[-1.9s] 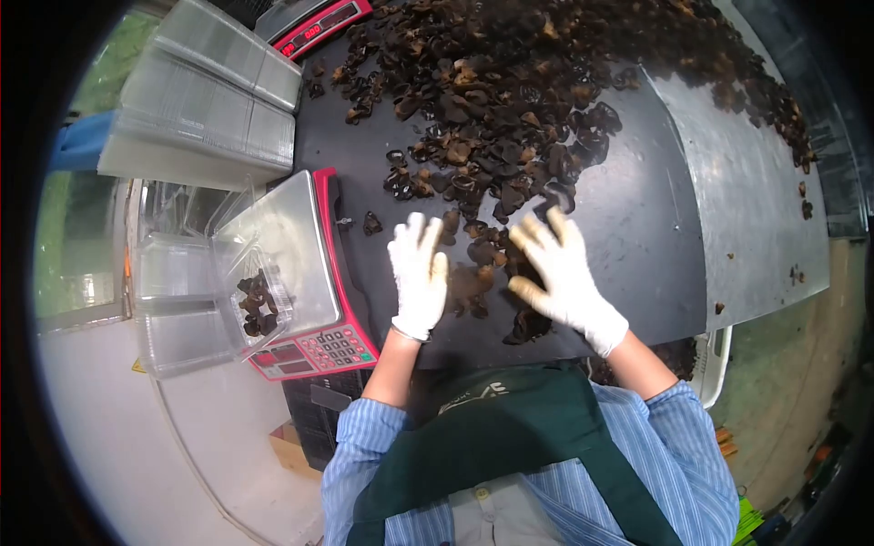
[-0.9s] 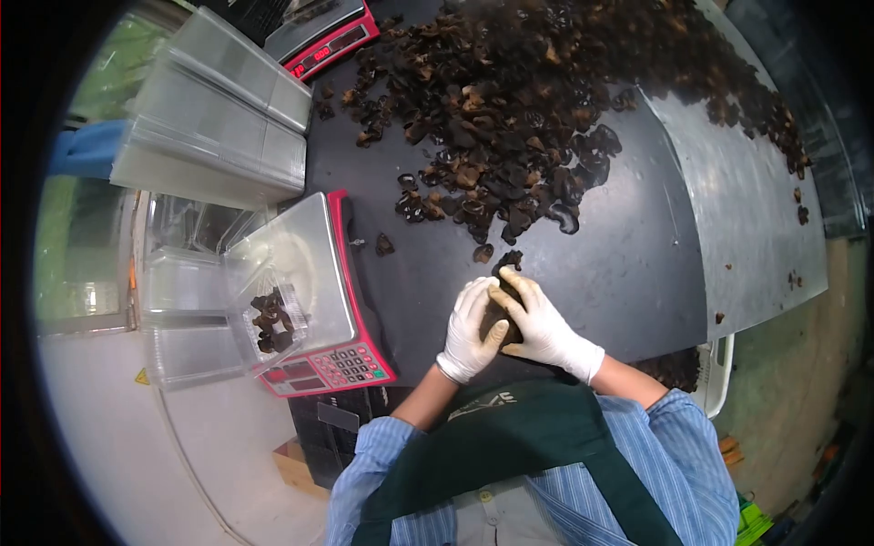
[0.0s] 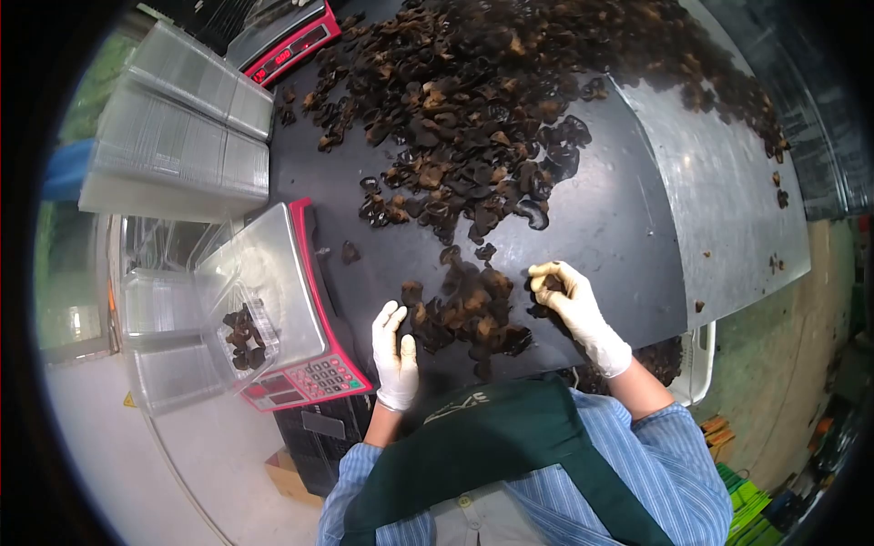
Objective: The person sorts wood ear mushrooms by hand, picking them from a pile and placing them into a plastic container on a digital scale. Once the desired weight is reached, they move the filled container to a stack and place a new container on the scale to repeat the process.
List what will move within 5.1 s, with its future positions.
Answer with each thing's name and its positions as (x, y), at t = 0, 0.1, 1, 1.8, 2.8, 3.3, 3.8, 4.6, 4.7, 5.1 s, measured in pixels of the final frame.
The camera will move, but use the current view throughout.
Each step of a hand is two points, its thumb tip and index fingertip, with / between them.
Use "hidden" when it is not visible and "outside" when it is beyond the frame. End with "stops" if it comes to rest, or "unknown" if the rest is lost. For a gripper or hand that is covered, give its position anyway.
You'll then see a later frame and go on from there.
clear plastic clamshell container: (246, 328) (246, 328) (246, 328) (246, 328) (246, 328) (246, 328) (240, 326) (224, 319) stops
handful of wood ear mushrooms: (467, 311) (467, 311) (463, 313) (463, 311) (468, 298) (463, 285) (500, 255) (255, 330) stops
left hand: (411, 335)/(403, 310) (414, 335)/(406, 310) (450, 280)/(457, 268) (432, 353)/(427, 338) (455, 342)/(402, 288) (450, 305)/(449, 291) (231, 331)/(226, 329) (270, 375)/(195, 321) (270, 379)/(196, 324) (208, 350)/(181, 326)
right hand: (539, 296)/(529, 275) (523, 307)/(518, 290) (478, 305)/(474, 289) (505, 300)/(503, 280) (477, 373)/(498, 304) (482, 305)/(471, 277) (506, 226)/(483, 223) (248, 362)/(210, 323) (238, 354)/(210, 308) (295, 318)/(289, 286)

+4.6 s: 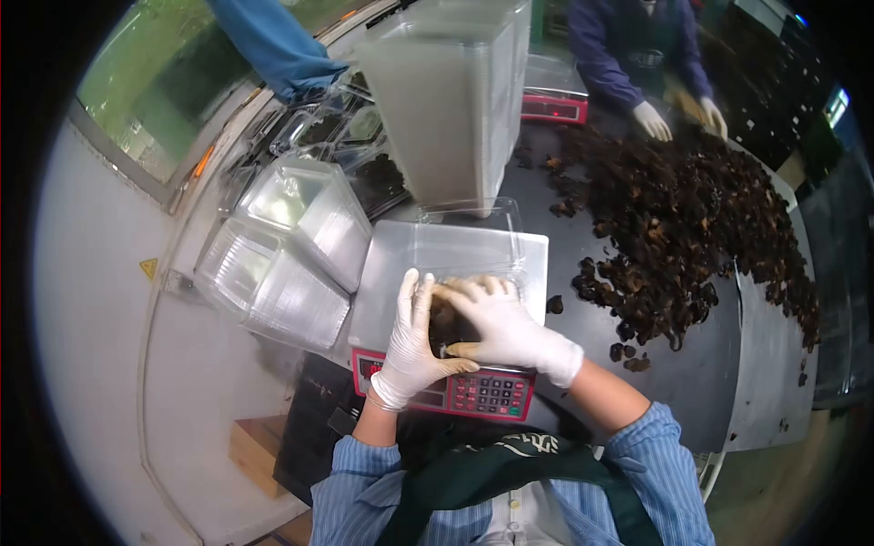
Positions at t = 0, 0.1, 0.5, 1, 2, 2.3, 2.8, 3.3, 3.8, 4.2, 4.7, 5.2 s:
clear plastic clamshell container: (464, 293) (463, 295) (466, 296) (484, 301) (457, 301) (457, 301) (457, 301) (471, 294) stops
few wood ear mushroom pieces: hidden hidden hidden hidden (637, 349) (644, 357) (611, 370) (436, 307) hidden hidden hidden hidden
left hand: (476, 370)/(424, 274) (472, 374)/(425, 276) (414, 309)/(392, 264) (497, 329)/(501, 290) (612, 338)/(625, 326) (635, 359)/(646, 349) (597, 361)/(612, 352) (451, 319)/(437, 275) (365, 313)/(362, 288) (371, 320)/(365, 296) (445, 345)/(425, 302) (443, 341)/(404, 292)
right hand: (453, 346)/(439, 287) (476, 335)/(468, 276) (554, 334)/(557, 307) (611, 343)/(628, 318) (684, 370)/(689, 363) (693, 372)/(690, 364) (676, 371)/(678, 361) (515, 302)/(515, 276) (574, 310)/(569, 289) (580, 343)/(573, 330) (491, 324)/(478, 298) (583, 317)/(580, 306)

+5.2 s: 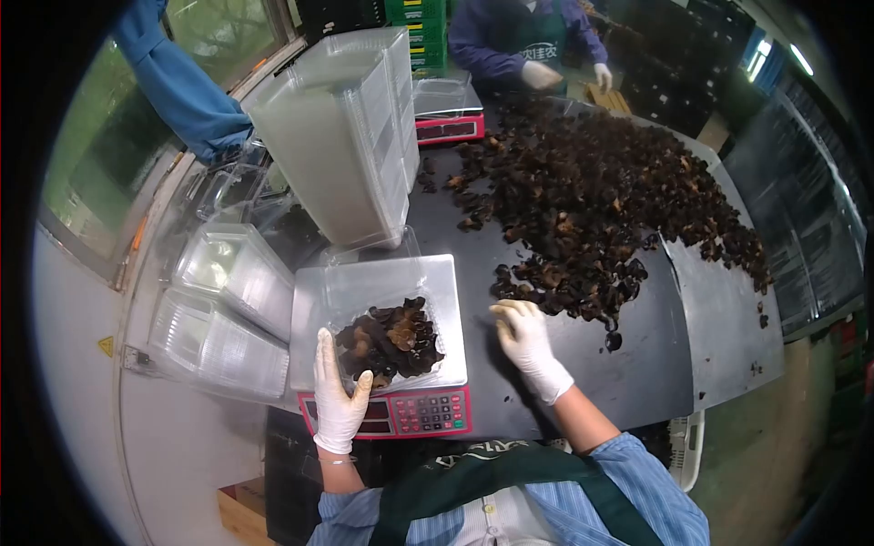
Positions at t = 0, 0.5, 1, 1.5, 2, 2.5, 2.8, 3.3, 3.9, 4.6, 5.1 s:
clear plastic clamshell container: (386, 325) (386, 325) (386, 325) (386, 325) (386, 325) (386, 325) (386, 325) (386, 325) (381, 330) (379, 346) (389, 349)
left hand: (370, 371)/(325, 333) (418, 313)/(415, 294) (361, 345)/(367, 333) (296, 374)/(295, 364) (349, 355)/(333, 324) (363, 356)/(352, 327) (320, 373)/(307, 348) (302, 394)/(284, 370) (356, 386)/(337, 358) (319, 392)/(333, 379) (359, 406)/(344, 391)
right hand: (503, 322)/(496, 312) (482, 326)/(476, 312) (399, 348)/(393, 314) (502, 288)/(497, 283) (437, 288)/(428, 284) (427, 323)/(414, 299) (536, 302)/(536, 284) (551, 305)/(555, 300) (413, 329)/(404, 305) (433, 329)/(423, 305) (452, 364)/(447, 350)

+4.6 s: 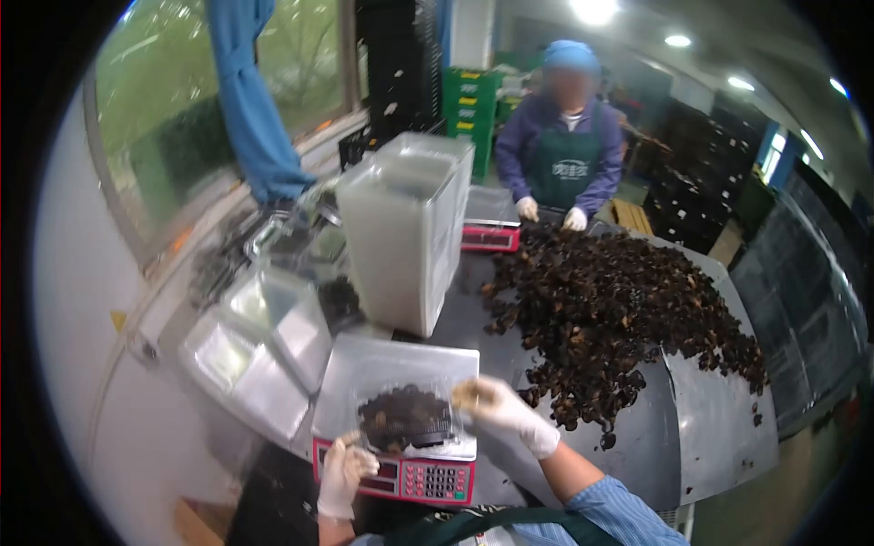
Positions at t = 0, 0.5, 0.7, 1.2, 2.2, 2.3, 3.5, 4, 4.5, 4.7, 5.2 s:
clear plastic clamshell container: (404, 415) (411, 420) (416, 424) (458, 487) hidden hidden hidden hidden hidden hidden hidden
clear plastic clamshell container: hidden hidden hidden hidden (236, 331) (235, 320) (398, 407) stops
handful of wood ear mushrooms: (404, 418) (412, 420) (417, 425) (458, 487) hidden hidden hidden hidden hidden hidden hidden
left hand: (342, 440)/(356, 433) (374, 461)/(363, 446) (382, 467)/(368, 434) (409, 512)/(413, 466) (203, 323)/(196, 314) (194, 313)/(188, 309) (546, 413)/(555, 400) (552, 393)/(556, 391) (576, 403)/(579, 399) (549, 375)/(552, 369) (546, 419)/(549, 413)
right hand: (458, 408)/(451, 388) (465, 441)/(463, 429) (480, 429)/(479, 420) (478, 462)/(471, 452) (520, 447)/(514, 440) (520, 450)/(514, 443) (583, 410)/(585, 404) (651, 476)/(641, 474) (597, 431)/(597, 425) (611, 443)/(605, 435) (587, 419)/(600, 387)

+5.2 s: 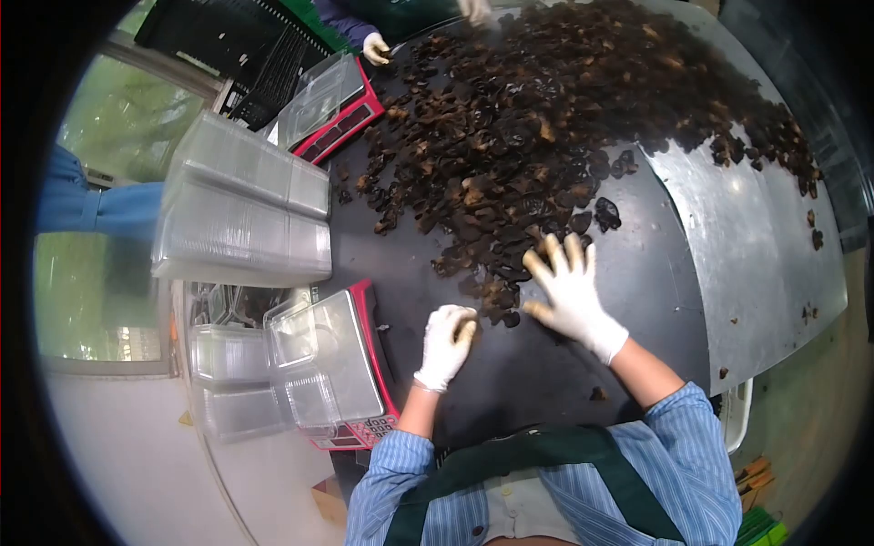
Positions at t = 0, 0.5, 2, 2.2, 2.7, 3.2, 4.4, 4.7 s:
handful of wood ear mushrooms: hidden hidden hidden hidden (462, 334) (466, 343) (504, 395) (504, 395)
left hand: (469, 325)/(470, 316) (446, 354)/(447, 337) (575, 374)/(581, 360) (507, 315)/(499, 275) (435, 357)/(420, 334) (430, 344)/(421, 331) (405, 339)/(396, 326) (428, 329)/(414, 309)
right hand: (530, 306)/(532, 256) (536, 383)/(528, 378) (616, 344)/(615, 334) (578, 293)/(584, 253) (507, 415)/(486, 396) (512, 392)/(505, 362) (531, 302)/(527, 298) (593, 336)/(593, 310)

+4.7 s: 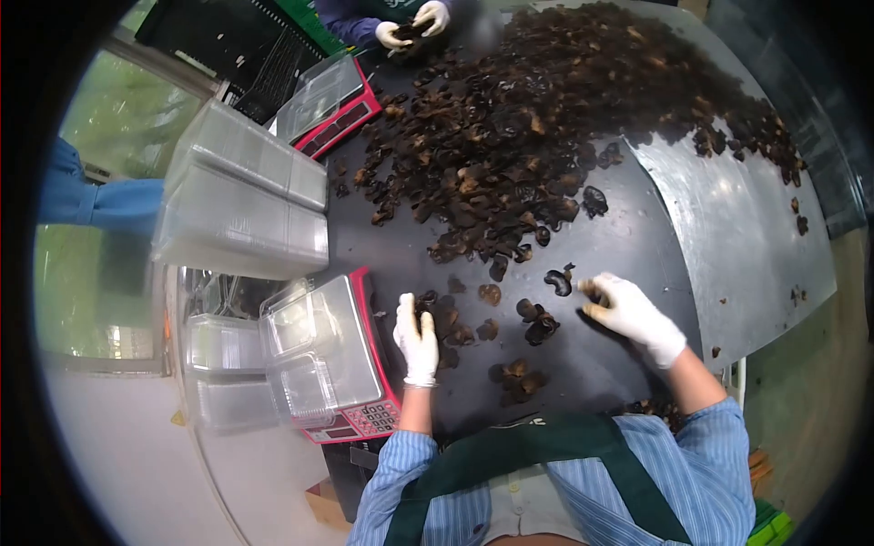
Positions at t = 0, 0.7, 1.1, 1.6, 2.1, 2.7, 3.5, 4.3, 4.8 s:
handful of wood ear mushrooms: (498, 344) (498, 344) (498, 344) (512, 343) (498, 333) (375, 362) (317, 373) stops
left hand: (424, 315)/(410, 296) (470, 298)/(475, 285) (453, 299)/(449, 278) (490, 410)/(483, 370) (519, 354)/(491, 315) (373, 352)/(366, 356) (257, 396)/(262, 380) (427, 399)/(423, 380) (484, 351)/(486, 341)
right hand: (587, 312)/(585, 288) (501, 322)/(494, 284) (533, 285)/(532, 257) (549, 403)/(531, 362) (510, 354)/(493, 308) (386, 370)/(372, 356) (329, 346)/(324, 340) (487, 291)/(490, 284) (561, 346)/(567, 340)

